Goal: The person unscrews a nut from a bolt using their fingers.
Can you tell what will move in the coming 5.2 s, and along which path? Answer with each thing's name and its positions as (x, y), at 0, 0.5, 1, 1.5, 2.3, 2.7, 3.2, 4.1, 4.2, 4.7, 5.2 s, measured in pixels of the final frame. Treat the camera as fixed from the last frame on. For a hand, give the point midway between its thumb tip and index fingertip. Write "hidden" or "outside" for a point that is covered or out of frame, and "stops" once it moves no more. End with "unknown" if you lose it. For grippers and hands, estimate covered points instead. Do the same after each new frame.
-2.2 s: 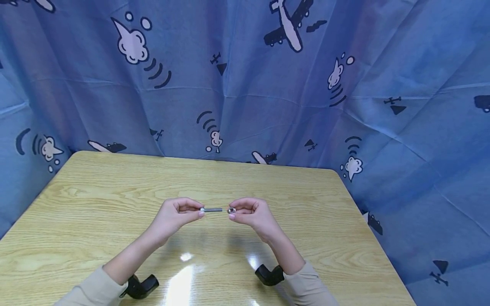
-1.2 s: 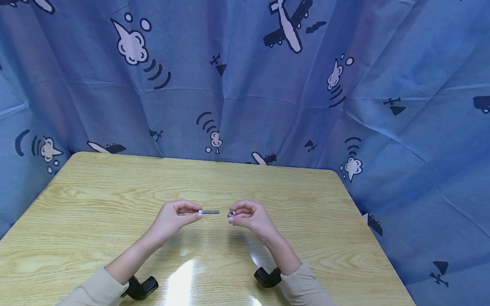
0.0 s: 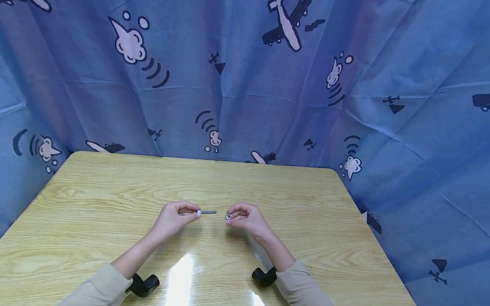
silver hex bolt: (207, 212) (206, 213) (204, 214) (205, 216) (206, 221) (205, 223) stops
silver hex nut: (228, 216) (227, 218) (227, 220) (227, 221) (225, 222) (225, 223) (223, 224) stops
left hand: (209, 213) (208, 214) (208, 214) (209, 217) (210, 221) (210, 221) (208, 223) stops
right hand: (235, 218) (234, 220) (234, 222) (234, 223) (232, 223) (232, 224) (231, 224) (227, 228) stops

